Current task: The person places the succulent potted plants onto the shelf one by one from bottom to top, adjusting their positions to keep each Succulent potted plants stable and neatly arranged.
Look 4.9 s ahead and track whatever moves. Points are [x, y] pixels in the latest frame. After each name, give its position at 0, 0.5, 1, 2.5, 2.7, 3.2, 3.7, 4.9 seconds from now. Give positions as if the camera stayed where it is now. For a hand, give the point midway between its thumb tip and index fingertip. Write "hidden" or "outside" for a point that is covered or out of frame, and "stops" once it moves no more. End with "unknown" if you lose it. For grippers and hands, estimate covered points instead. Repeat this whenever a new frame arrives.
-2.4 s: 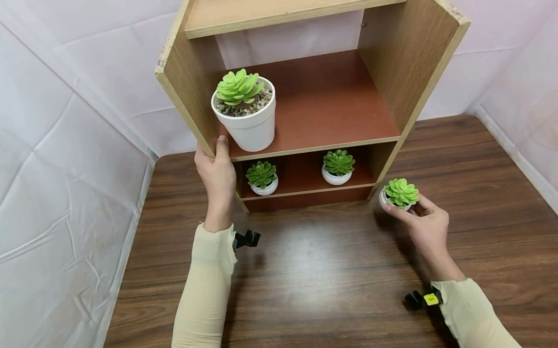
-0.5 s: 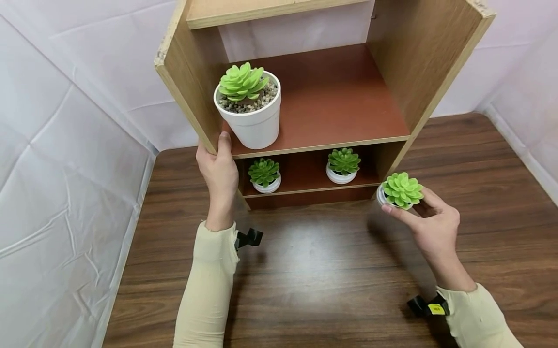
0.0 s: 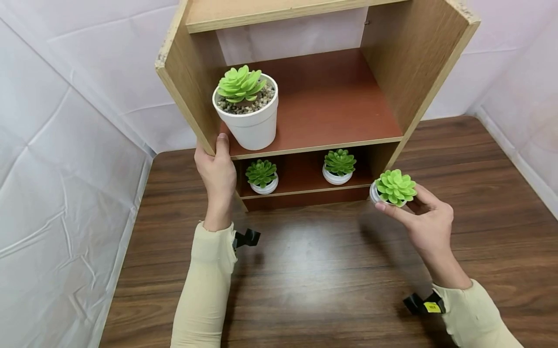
small light-green succulent in round white pot: [392, 189] [391, 190] [388, 191] [392, 187] [391, 185] [389, 183] [386, 180] [380, 169]
right hand: [385, 192] [384, 193] [383, 194] [383, 189] [384, 187] [382, 186] [380, 184] [375, 174]

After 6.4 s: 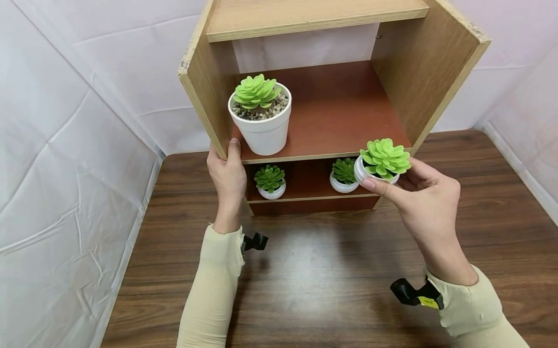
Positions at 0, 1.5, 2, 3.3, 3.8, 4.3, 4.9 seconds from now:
small light-green succulent in round white pot: [381, 163] [380, 148] [381, 142] [374, 131] [373, 125] [369, 120] [366, 113]
right hand: [375, 168] [373, 155] [373, 149] [365, 138] [365, 131] [360, 127] [356, 119]

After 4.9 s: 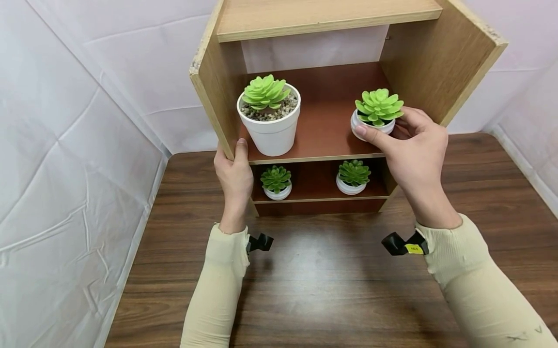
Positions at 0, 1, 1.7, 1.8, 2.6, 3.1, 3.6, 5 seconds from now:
right hand: [365, 120] [362, 122] [363, 126] [363, 126] [364, 125] [370, 125] [382, 131] [392, 163]

